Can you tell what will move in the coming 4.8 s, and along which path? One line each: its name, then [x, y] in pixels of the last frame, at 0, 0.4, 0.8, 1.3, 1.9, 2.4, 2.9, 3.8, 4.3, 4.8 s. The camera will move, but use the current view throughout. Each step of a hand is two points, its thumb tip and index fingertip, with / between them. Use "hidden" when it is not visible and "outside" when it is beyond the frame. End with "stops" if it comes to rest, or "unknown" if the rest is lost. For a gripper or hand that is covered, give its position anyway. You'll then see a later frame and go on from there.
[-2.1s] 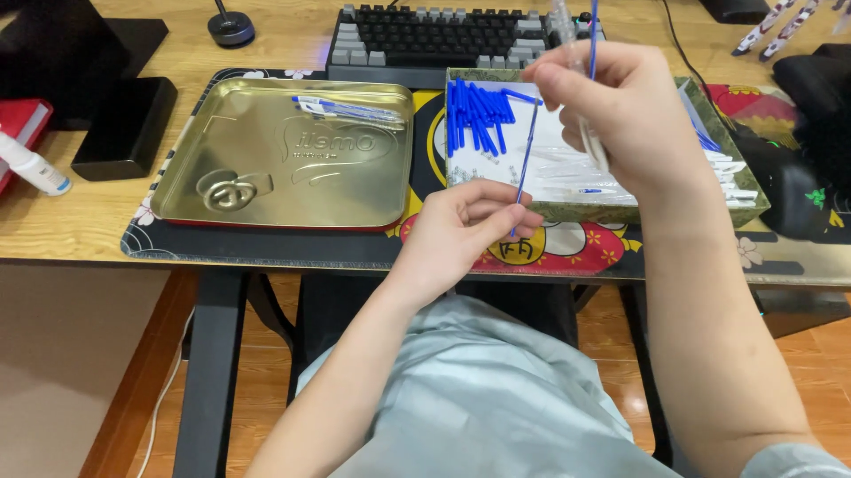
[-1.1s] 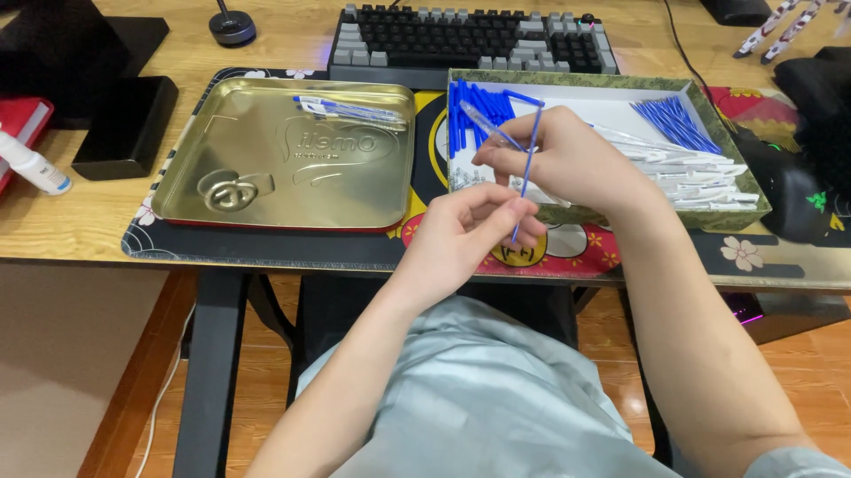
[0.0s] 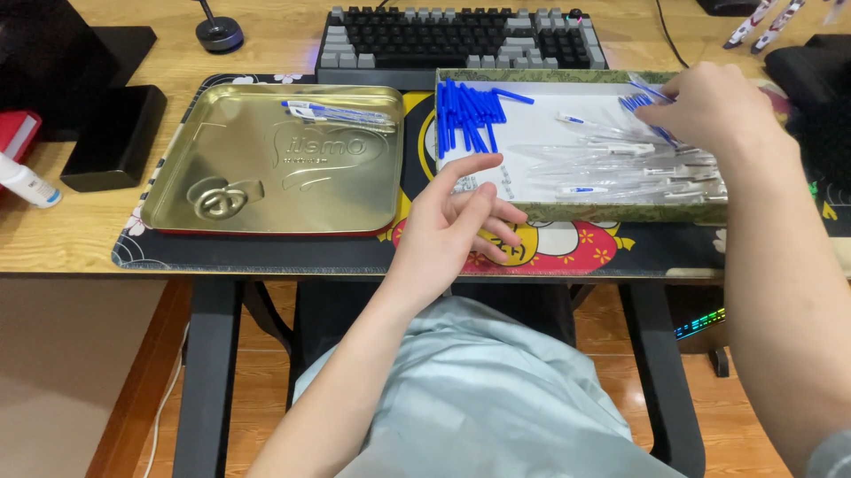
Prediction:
blue ink refill: [654, 90] [634, 133] [648, 124] [704, 92] [692, 95] [686, 99] [670, 106] [659, 111] stops
clear pen with white clip: [338, 114] [338, 114] [338, 114] [338, 114] [338, 114] [338, 114] [362, 125] [389, 190] [389, 188] [390, 183]
left hand: [494, 187]/[505, 161] [494, 192]/[508, 169] [495, 195]/[513, 174] [351, 142]/[364, 134] [416, 147]/[409, 137] [359, 128]/[350, 91] [373, 122]/[370, 125] [402, 142]/[397, 154] [381, 174]/[391, 161] [348, 197]/[345, 187]
right hand: [644, 112]/[675, 130] [620, 154]/[640, 155] [625, 152]/[639, 149] [674, 113]/[674, 183] [658, 112]/[625, 141] [653, 117]/[621, 148] [638, 120]/[610, 152] [635, 125]/[604, 150] [631, 125]/[603, 154] [630, 124]/[610, 170]

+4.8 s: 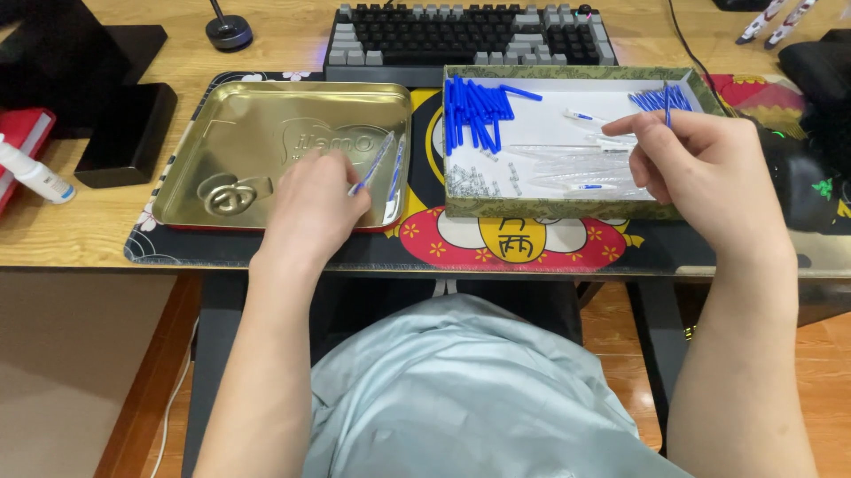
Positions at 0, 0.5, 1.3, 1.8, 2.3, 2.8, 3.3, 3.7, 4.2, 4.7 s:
blue ink refill: [668, 104] [669, 124] [564, 176] [577, 172] [565, 157] [568, 155] [581, 138] [645, 120] [500, 47] [449, 71]
clear pen with white clip: [368, 173] [368, 173] [448, 138] [469, 160] [494, 181] [512, 194] [509, 204] [527, 233] [523, 249] [523, 254]
blue pen plunger: hidden hidden [372, 180] [415, 110] [465, 147] [495, 159] [533, 143] [562, 142] [463, 87] hidden
left hand: [355, 193]/[351, 184] [343, 182]/[337, 178] [446, 147]/[450, 133] [468, 154]/[477, 152] [502, 186]/[497, 168] [525, 202]/[515, 193] [521, 202]/[521, 188] [539, 218]/[545, 205] [535, 228]/[541, 215] [532, 235]/[539, 224]
right hand: [642, 119]/[620, 166] [654, 97]/[607, 127] [532, 159]/[497, 167] [545, 154]/[505, 165] [557, 140]/[525, 164] [575, 134]/[531, 177] [527, 156]/[511, 158] [571, 128]/[542, 137] [471, 87]/[464, 82] [450, 101]/[443, 89]

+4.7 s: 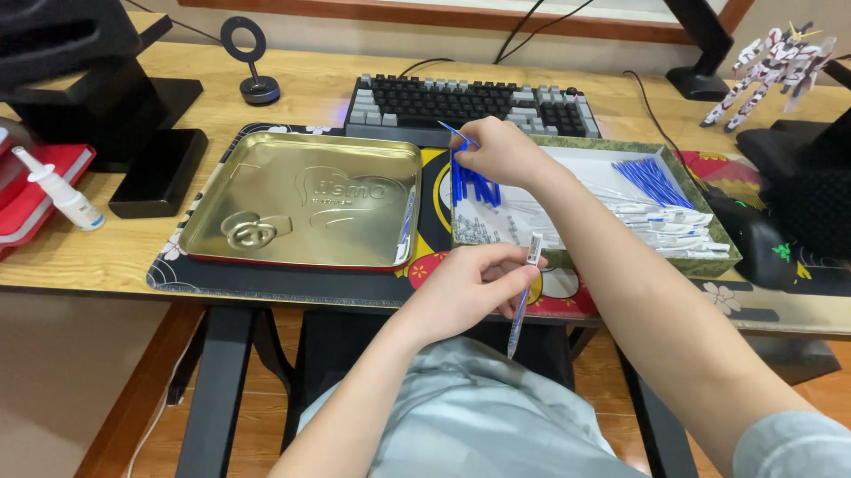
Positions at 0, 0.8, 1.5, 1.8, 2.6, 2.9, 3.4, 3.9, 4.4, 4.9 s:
blue ink refill: [459, 134] [507, 155] [593, 124] [503, 172] [392, 191] [389, 194] [375, 208] [369, 209] [369, 208] [442, 137]
clear pen with white clip: [524, 295] [486, 247] [506, 139] [403, 213] [339, 204] stops
clear pen with white clip: [406, 224] [406, 224] [406, 224] [406, 224] [406, 224] [406, 224] [401, 240] [397, 245] [400, 238] [445, 170]
left hand: [534, 276]/[539, 268] [480, 220]/[478, 171] [503, 220]/[519, 227] [479, 217]/[490, 229] [513, 264]/[519, 279] [511, 264]/[516, 281] [506, 265]/[513, 287] [500, 268]/[507, 288] [503, 264]/[509, 286] [432, 189]/[472, 209]
right hand: [459, 159]/[453, 148] [480, 170]/[464, 166] [521, 147]/[516, 140] [465, 195]/[458, 195] [396, 223]/[402, 206] [396, 209]/[403, 204] [386, 229]/[395, 222] [393, 226]/[390, 209] [381, 229]/[394, 229] [440, 164]/[429, 182]

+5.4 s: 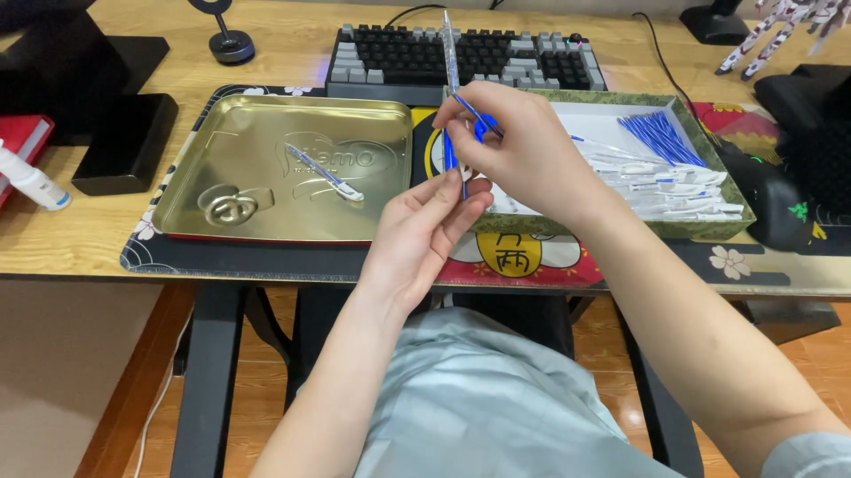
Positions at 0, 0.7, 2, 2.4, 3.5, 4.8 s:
blue ink refill: [475, 114] hidden [678, 133] [634, 112] [492, 169] hidden
clear pen with white clip: [455, 100] [566, 29] [659, 160] hidden hidden hidden
blue ink refill: [464, 186] [487, 133] [508, 141] [532, 162] [558, 192] [629, 136]
left hand: [455, 180]/[471, 174] [481, 192]/[493, 181] [498, 200]/[510, 195] [514, 218]/[524, 212] [529, 251]/[541, 238] [508, 209]/[526, 209]
right hand: [455, 124]/[442, 129] [566, 29]/[564, 37] [645, 150]/[677, 176] [579, 123]/[580, 166] [470, 208]/[466, 204] [641, 141]/[667, 155]

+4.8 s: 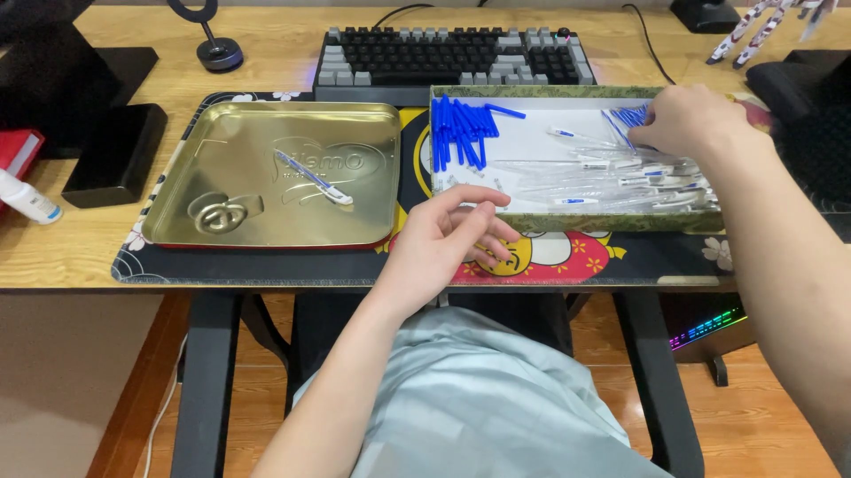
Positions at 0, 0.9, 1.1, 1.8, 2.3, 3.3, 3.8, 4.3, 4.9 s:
blue ink refill: hidden [750, 105] [738, 133] [753, 129] [755, 136] [753, 133] [769, 121] [684, 143] [513, 187]
clear pen with white clip: [314, 177] [314, 177] [314, 177] [314, 177] [314, 177] [332, 200] [316, 149] [362, 133] [413, 184]
black computer mouse: hidden hidden [750, 169] [751, 166] [746, 165] [743, 163] [748, 186] stops
left hand: [492, 206]/[510, 206] [494, 212]/[513, 212] [496, 212]/[515, 214] [371, 145]/[391, 141] [317, 167]/[298, 149] [325, 202]/[333, 196] [308, 158]/[315, 148] [359, 145]/[373, 135] [384, 153]/[370, 119]
right hand: [630, 134]/[657, 146] [745, 105]/[749, 95] [721, 157]/[735, 124] [718, 148]/[738, 121] [717, 158]/[736, 142] [717, 155]/[739, 140] [760, 125]/[764, 146] unknown

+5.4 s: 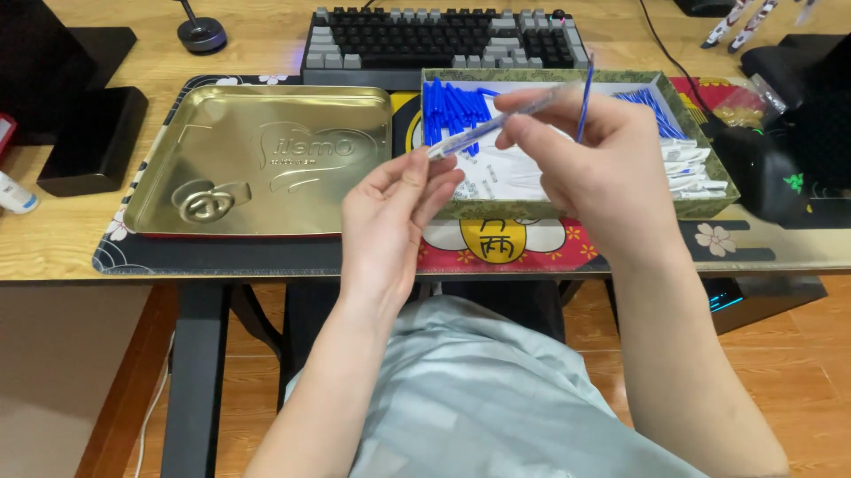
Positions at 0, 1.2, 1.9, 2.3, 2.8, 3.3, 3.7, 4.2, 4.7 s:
blue ink refill: [585, 102] [545, 60] [475, 155] [488, 117] [664, 81] [650, 86] [641, 123] [664, 115] [674, 111]
clear pen with white clip: [492, 125] [549, 100] [512, 126] [488, 143] [668, 83] [649, 90] hidden hidden hidden
blue ink refill: hidden [480, 120] [453, 110] [421, 115] [631, 117] hidden hidden hidden hidden
left hand: [420, 157]/[432, 155] [478, 187]/[488, 185] [469, 182]/[482, 176] [467, 177]/[480, 181] [482, 186]/[503, 179] [484, 189]/[508, 187] [491, 195]/[513, 199] [348, 125]/[370, 123] [386, 166]/[375, 139]
right hand: [513, 124]/[494, 114] [494, 82]/[489, 96] [475, 178]/[481, 185] [439, 136]/[437, 155] [652, 111]/[690, 117] [634, 109]/[683, 127] [622, 160]/[621, 156] [639, 152]/[635, 156] [641, 144]/[646, 144]

